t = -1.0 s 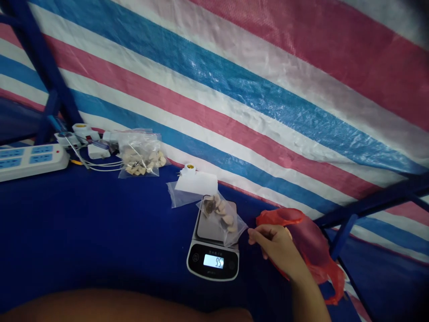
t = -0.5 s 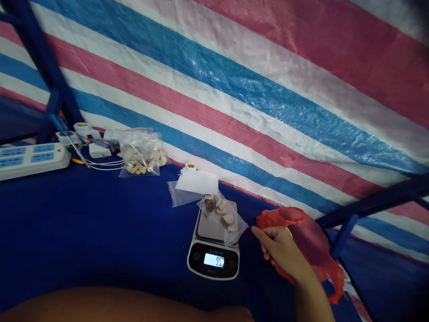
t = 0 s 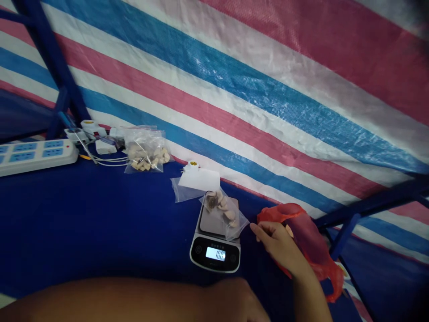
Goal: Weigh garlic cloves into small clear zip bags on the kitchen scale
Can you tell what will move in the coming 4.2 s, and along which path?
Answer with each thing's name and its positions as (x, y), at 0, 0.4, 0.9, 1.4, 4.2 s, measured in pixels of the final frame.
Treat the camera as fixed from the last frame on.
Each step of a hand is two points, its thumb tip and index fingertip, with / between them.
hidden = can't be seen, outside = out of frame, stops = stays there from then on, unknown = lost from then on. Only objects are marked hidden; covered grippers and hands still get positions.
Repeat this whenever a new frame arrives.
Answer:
clear zip bag of garlic: (223, 213) (223, 213) (228, 214) (215, 265) (145, 155)
clear zip bag of garlic: (186, 190) (186, 190) (186, 190) (186, 190) outside
left hand: outside/(244, 318) (206, 203)/(184, 219) (220, 235)/(223, 226) (229, 220)/(228, 225) outside
right hand: (250, 223)/(259, 240) (254, 228)/(257, 223) (246, 224)/(240, 219) (258, 235)/(250, 219) unknown

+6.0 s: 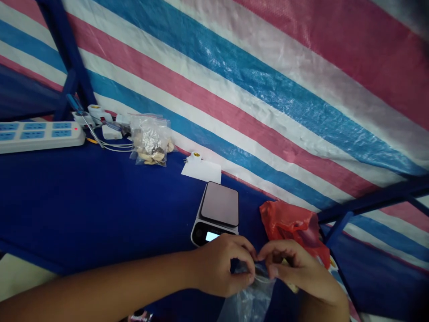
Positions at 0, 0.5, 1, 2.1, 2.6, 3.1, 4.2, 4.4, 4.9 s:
clear zip bag of garlic: (248, 296) (247, 294) (247, 296) (244, 280) (233, 282) (233, 281) (229, 283) (229, 283) (230, 274)
red plastic bag: (294, 229) (294, 229) (294, 229) (294, 229) (294, 229) (294, 229) (290, 238) stops
handful of pale garlic pieces: (289, 277) (272, 293) (252, 312) (250, 287) (233, 291) (233, 292) (226, 292) (226, 292) (228, 283)
left hand: (253, 283)/(257, 284) (258, 275)/(258, 276) (260, 279)/(261, 278) (258, 262)/(255, 240) (262, 287)/(266, 245) (261, 283)/(265, 246) (259, 284)/(263, 252) (258, 281)/(262, 251) (258, 283)/(260, 245)
right hand: (267, 270)/(257, 262) (269, 227)/(273, 239) (269, 223)/(259, 238) (263, 258)/(257, 240) (292, 225)/(286, 234) (303, 217)/(292, 218) unknown

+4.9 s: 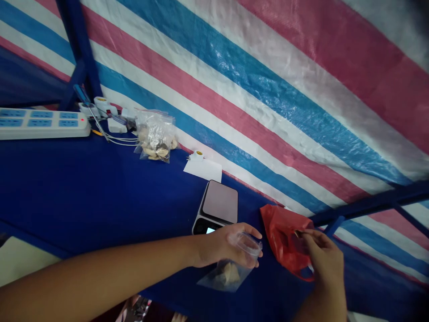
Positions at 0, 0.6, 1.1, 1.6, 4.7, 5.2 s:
clear zip bag of garlic: (230, 266) (234, 261) (244, 206) (226, 209) stops
red plastic bag: (286, 237) (286, 237) (286, 237) (288, 235) (294, 237) (295, 239)
handful of pale garlic pieces: (229, 274) (229, 275) (225, 233) (223, 203) stops
left hand: (258, 273)/(259, 240) (261, 281)/(263, 237) (267, 227)/(278, 197) (217, 186)/(227, 165) (197, 175)/(198, 173) (198, 175)/(199, 173)
right hand: (300, 231)/(304, 230) (263, 240)/(263, 235) (286, 221)/(282, 225) (290, 232)/(288, 242) (284, 228)/(284, 229) unknown

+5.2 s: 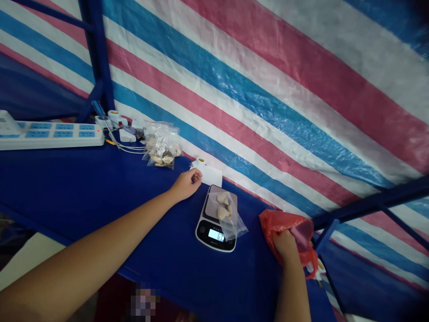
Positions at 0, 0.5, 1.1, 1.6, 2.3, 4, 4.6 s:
handful of pale garlic pieces: (224, 207) (224, 207) (224, 207) (224, 207) (221, 200) (218, 198) (218, 198)
pale garlic piece: hidden hidden (294, 244) hidden hidden (252, 232) (252, 232)
long pale garlic piece: hidden hidden hidden hidden (254, 222) hidden (264, 231)
left hand: (201, 180)/(201, 178) (201, 180)/(201, 179) (202, 181)/(203, 180) (204, 182)/(204, 181) (215, 191)/(214, 189) (200, 174)/(199, 174) (200, 175)/(200, 175)

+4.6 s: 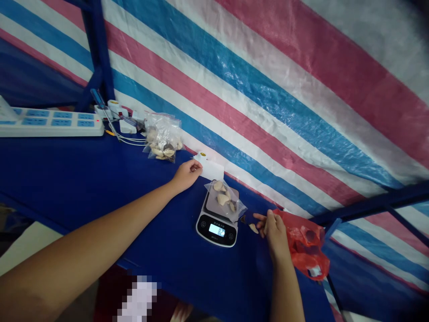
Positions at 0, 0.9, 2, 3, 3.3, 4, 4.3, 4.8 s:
clear zip bag of garlic: (225, 199) (225, 199) (225, 199) (225, 199) (225, 199) (225, 199) (223, 196) (225, 175)
handful of pale garlic pieces: (221, 194) (221, 194) (221, 194) (221, 194) (221, 194) (221, 194) (221, 189) (227, 178)
long pale garlic piece: (265, 227) (253, 219) (228, 199) (228, 199) (228, 199) (228, 199) hidden hidden
left hand: (202, 169)/(201, 169) (208, 177)/(207, 176) (209, 173)/(206, 174) (199, 165)/(185, 173) (200, 165)/(187, 174) (203, 170)/(189, 176) (233, 226)/(242, 221) (223, 167)/(224, 170)
right hand: (268, 209)/(264, 220) (262, 216)/(260, 219) (256, 211)/(252, 213) (256, 209)/(267, 225) (258, 210)/(264, 223) (247, 214)/(249, 218) stops

